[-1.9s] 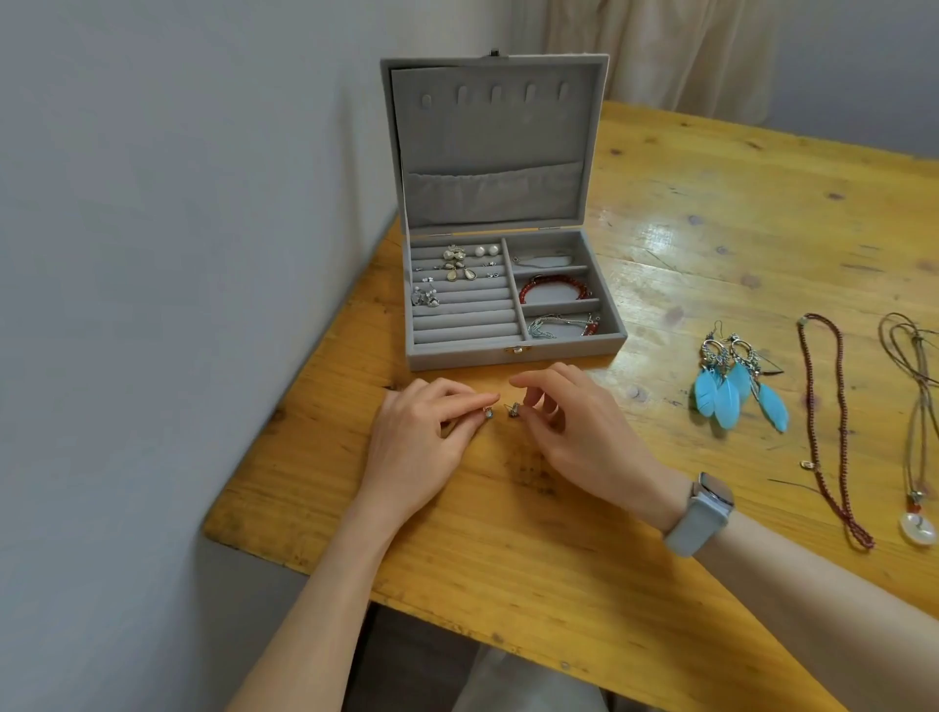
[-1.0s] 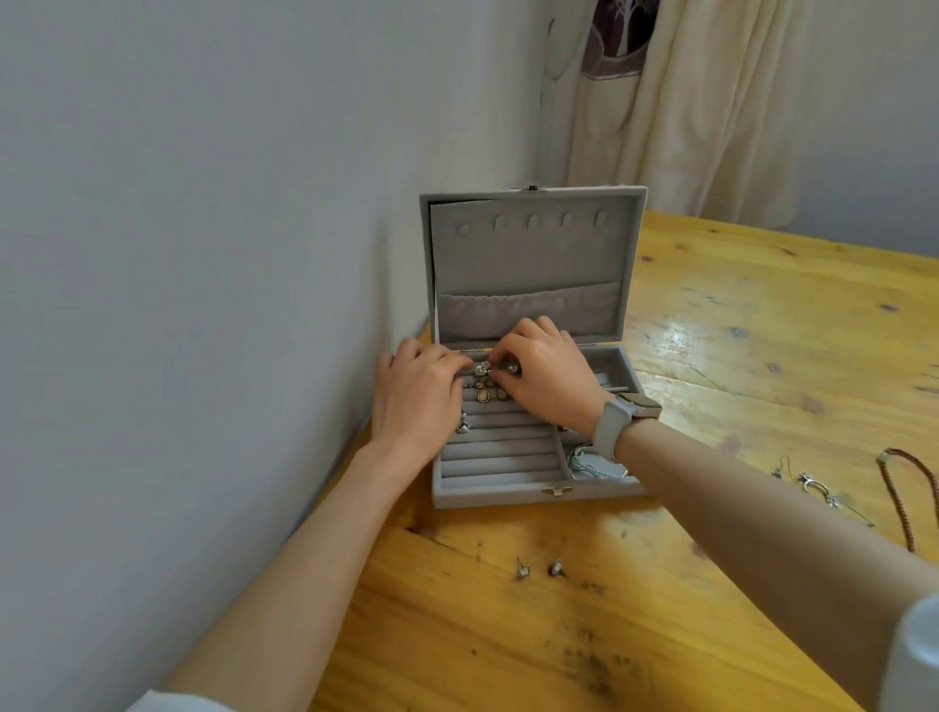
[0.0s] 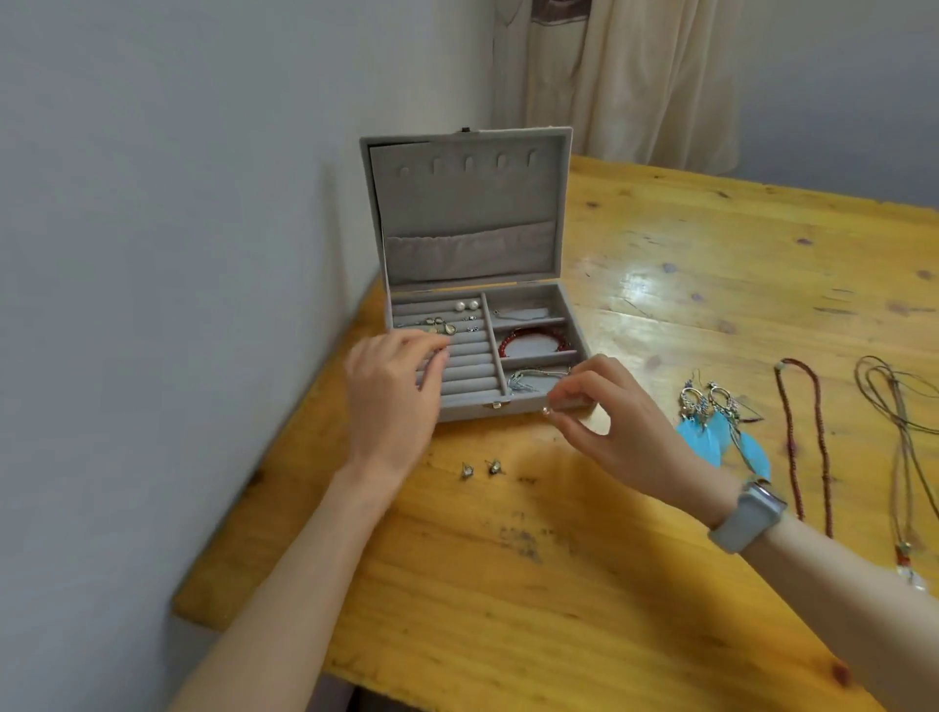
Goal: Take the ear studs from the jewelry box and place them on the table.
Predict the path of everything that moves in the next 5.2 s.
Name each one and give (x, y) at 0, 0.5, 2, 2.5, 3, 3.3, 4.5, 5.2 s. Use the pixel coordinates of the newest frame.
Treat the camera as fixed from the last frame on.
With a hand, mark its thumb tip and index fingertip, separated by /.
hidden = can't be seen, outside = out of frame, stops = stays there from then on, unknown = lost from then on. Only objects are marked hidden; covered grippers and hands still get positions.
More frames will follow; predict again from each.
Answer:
ornate gold ear stud: (547, 410) (555, 466) stops
pearl ear stud: (459, 305) (459, 305) hidden (610, 457) (618, 455) (623, 496) stops
pearl ear stud: (472, 304) (472, 304) (546, 304) (629, 446) (623, 452) (633, 475) stops
small silver ear stud: hidden hidden hidden hidden hidden hidden (407, 322) (400, 369)
small silver ear stud: hidden hidden hidden hidden hidden hidden (417, 320) (469, 366)
left hand: (443, 355)/(449, 337) (541, 483)/(544, 461) (468, 285)/(471, 282) (610, 446)/(609, 433) (606, 446)/(608, 426) (513, 389)/(518, 373) (394, 312)/(399, 304) (398, 367)/(402, 363)
right hand: (548, 412)/(546, 398) (557, 471)/(559, 453) (546, 305)/(545, 302) (614, 441)/(609, 436) (606, 446)/(590, 436) (604, 402)/(586, 396) (417, 314)/(415, 313) (469, 364)/(469, 367)

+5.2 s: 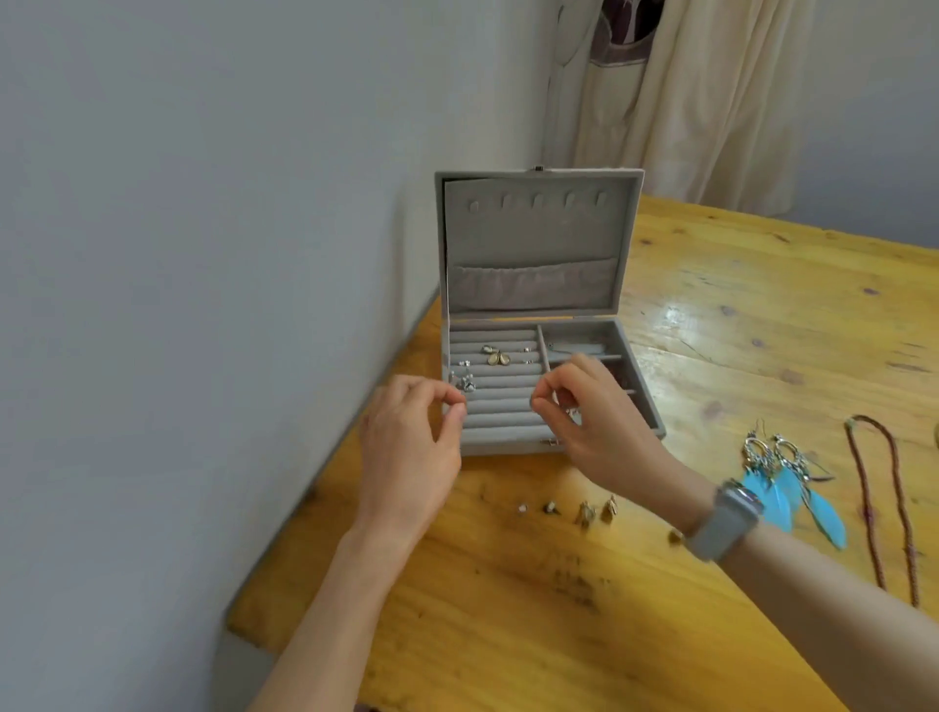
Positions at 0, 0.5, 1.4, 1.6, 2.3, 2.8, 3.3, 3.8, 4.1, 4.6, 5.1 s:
small silver ear stud: (464, 401) (510, 555) stops
small silver ear stud: (533, 402) (540, 554) stops
teardrop earring: (490, 355) (490, 355) (490, 355) (490, 355) (535, 469) (581, 584) (590, 567) stops
teardrop earring: (503, 357) (503, 357) (503, 357) (498, 355) (566, 382) (610, 568) stops
tiny ear stud: hidden hidden hidden hidden hidden hidden hidden (531, 354) (529, 350) (526, 343) (566, 422)
tiny ear stud: hidden hidden hidden hidden hidden hidden hidden (538, 353) (536, 350) (533, 345) (592, 352)
left hand: (461, 399)/(467, 395) (509, 556)/(507, 548) (470, 359)/(469, 347) (472, 338)/(474, 325) (505, 337)/(496, 334) (593, 573)/(591, 563) (586, 545)/(583, 509) (473, 360)/(475, 345) (481, 337)/(486, 325) (525, 340)/(530, 330) (523, 332)/(520, 336)
right hand: (531, 400)/(532, 403) (544, 552)/(545, 550) (522, 353)/(514, 345) (500, 344)/(497, 332) (572, 382)/(563, 379) (614, 570)/(608, 564) (639, 549)/(621, 526) (561, 346)/(544, 337) (534, 341)/(521, 332) (531, 340)/(531, 350) (588, 347)/(591, 357)

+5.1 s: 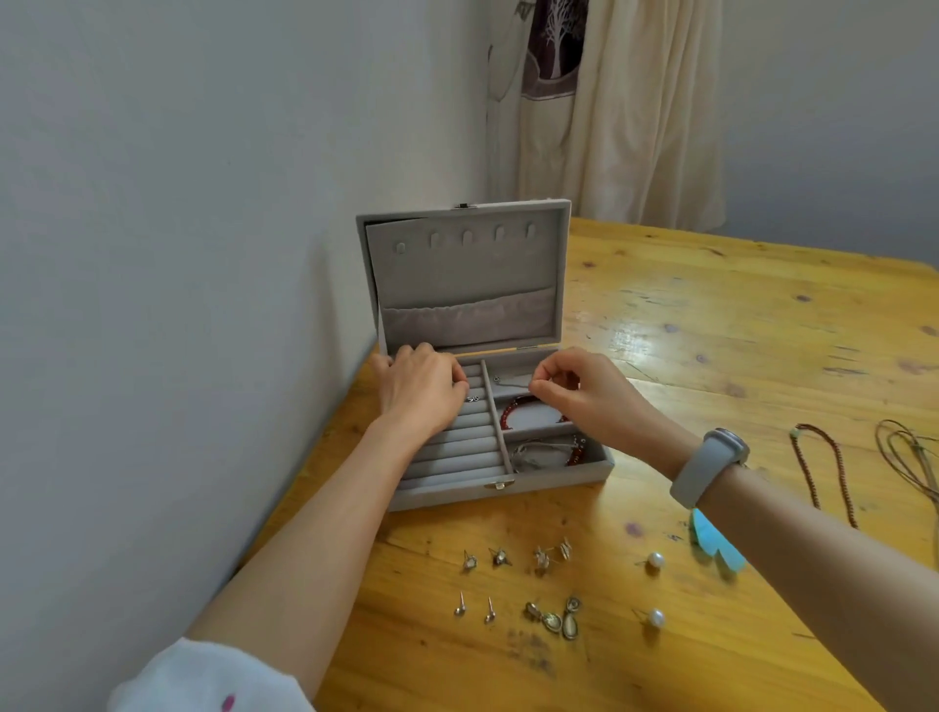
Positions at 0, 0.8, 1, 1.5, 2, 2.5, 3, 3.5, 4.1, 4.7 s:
pearl ear stud: (654, 618) hidden hidden hidden hidden (681, 603) hidden hidden hidden hidden
tiny ear stud: (509, 463) (612, 661) (618, 638) (615, 617) stops
tiny ear stud: (531, 386) (647, 625) (639, 596) (639, 615) (629, 617) stops
left hand: (466, 369)/(464, 372) (605, 659)/(603, 647) (610, 638)/(604, 632) (607, 617)/(603, 611) (605, 610)/(602, 597) (592, 605)/(595, 585) (594, 622)/(592, 581) (434, 467)/(436, 440) (381, 404)/(390, 388) (400, 392)/(406, 386)
right hand: (527, 381)/(530, 392) (658, 618)/(660, 626) (649, 588)/(652, 599) (644, 614)/(641, 608) (636, 613)/(623, 601) (679, 602)/(660, 575) (654, 571)/(649, 547) (542, 439)/(523, 427) (426, 402)/(398, 389) (434, 391)/(433, 393)

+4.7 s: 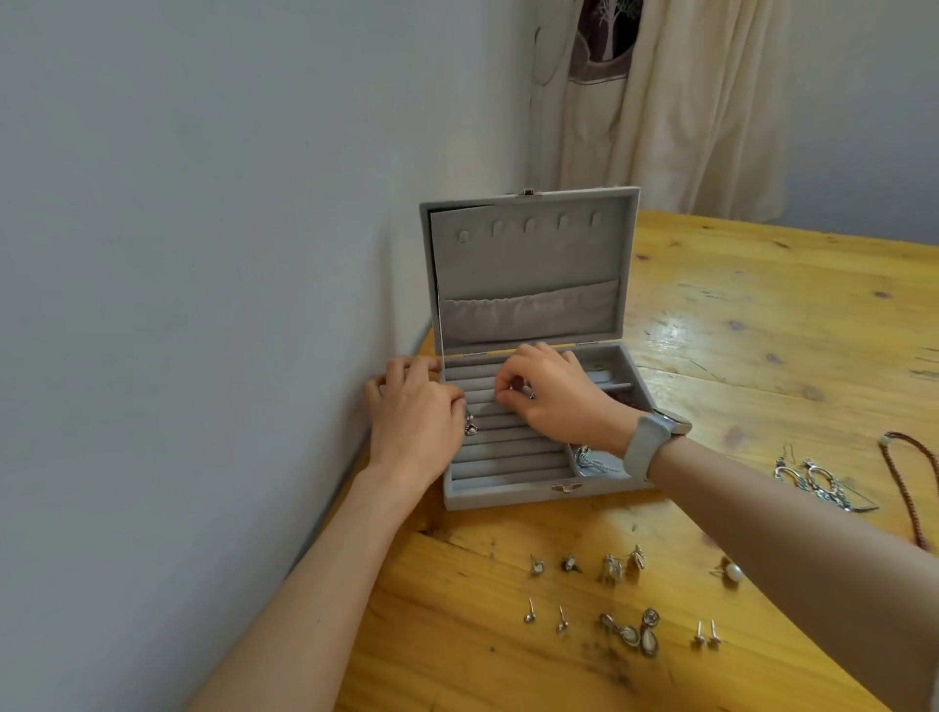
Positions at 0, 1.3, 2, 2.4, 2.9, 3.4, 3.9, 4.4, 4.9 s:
thin silver ear stud: hidden (733, 663) (764, 648) (762, 635) stops
thin silver ear stud: (497, 395) (767, 656) (780, 651) (775, 660) stops
tiny silver ear stud: (538, 410) (538, 410) hidden hidden hidden (529, 398) (535, 504) (544, 676) (535, 658)
tiny silver ear stud: (546, 409) (546, 409) hidden hidden hidden (548, 389) (628, 398) (593, 680) (549, 666)
left hand: (459, 387)/(463, 381) (730, 667)/(724, 653) (756, 651)/(760, 635) (711, 588)/(715, 561) (506, 389)/(508, 366) (530, 386)/(534, 372) (546, 371)/(539, 370) (546, 673)/(546, 677) (532, 668)/(532, 647)
right hand: (493, 387)/(492, 389) (765, 657)/(763, 654) (792, 654)/(777, 637) (773, 577)/(746, 562) (553, 390)/(535, 365) (545, 376)/(544, 383) (625, 393)/(621, 397) (597, 679)/(588, 673) (555, 655)/(540, 633)

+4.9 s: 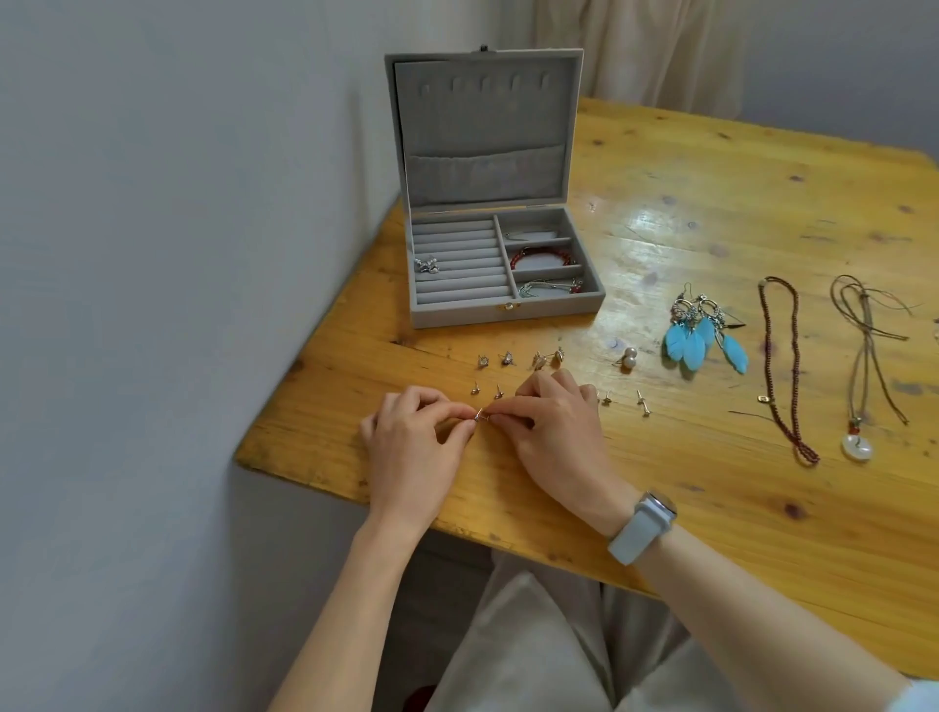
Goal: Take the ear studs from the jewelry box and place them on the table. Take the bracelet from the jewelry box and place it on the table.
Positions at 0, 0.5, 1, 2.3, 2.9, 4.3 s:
silver dangle earring: (421, 266) (421, 266) (419, 266) (421, 231) (516, 461) (536, 447)
silver dangle earring: (433, 266) (433, 266) (433, 266) (523, 236) (574, 485) (564, 454)
left hand: (473, 417)/(474, 406) (440, 366)/(444, 350) (416, 271)/(414, 256) (412, 220)/(428, 225) (519, 458)/(534, 442) (509, 238)/(510, 218)
right hand: (490, 406)/(480, 398) (507, 357)/(496, 345) (450, 243)/(435, 234) (532, 233)/(525, 233) (573, 468)/(560, 474) (574, 216)/(558, 220)

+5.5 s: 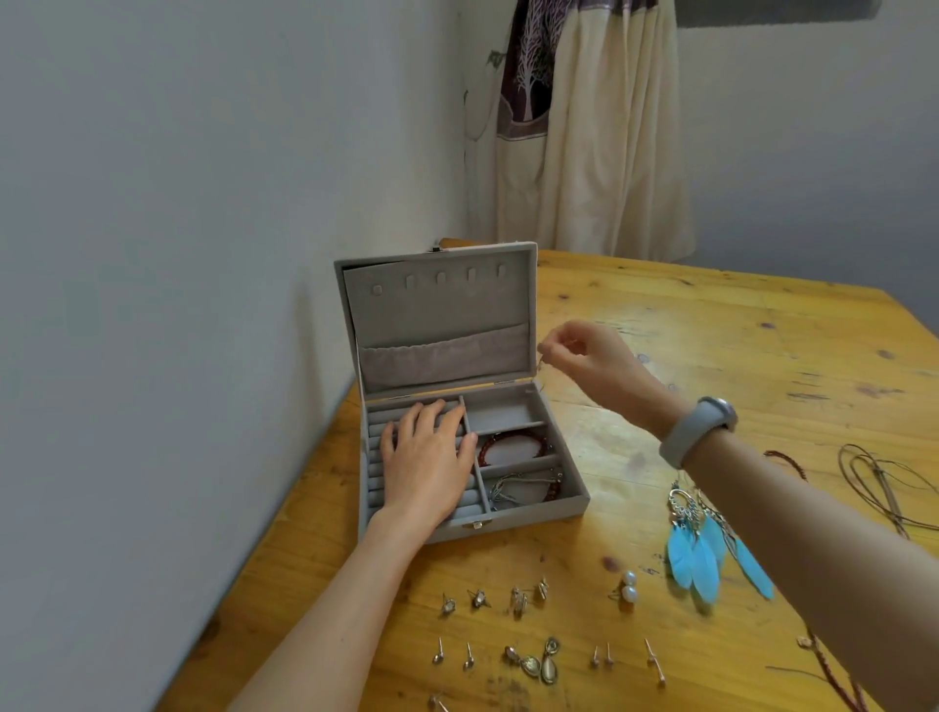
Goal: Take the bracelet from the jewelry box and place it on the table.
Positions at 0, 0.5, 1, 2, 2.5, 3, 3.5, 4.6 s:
thin chain bracelet: (541, 367) (714, 555) outside outside outside stops
red bead bracelet: (512, 449) (512, 449) (512, 449) (512, 449) (512, 449) (512, 449) (525, 435) (797, 685)
left hand: (467, 425)/(458, 393) (551, 477)/(552, 448) outside outside outside (482, 461)/(475, 425) (490, 419)/(488, 406) (768, 668)/(730, 576)
right hand: (543, 343)/(539, 357) (720, 540)/(705, 542) outside outside outside/(799, 698) (551, 422)/(550, 425) (547, 408)/(546, 409) (811, 638)/(805, 641)

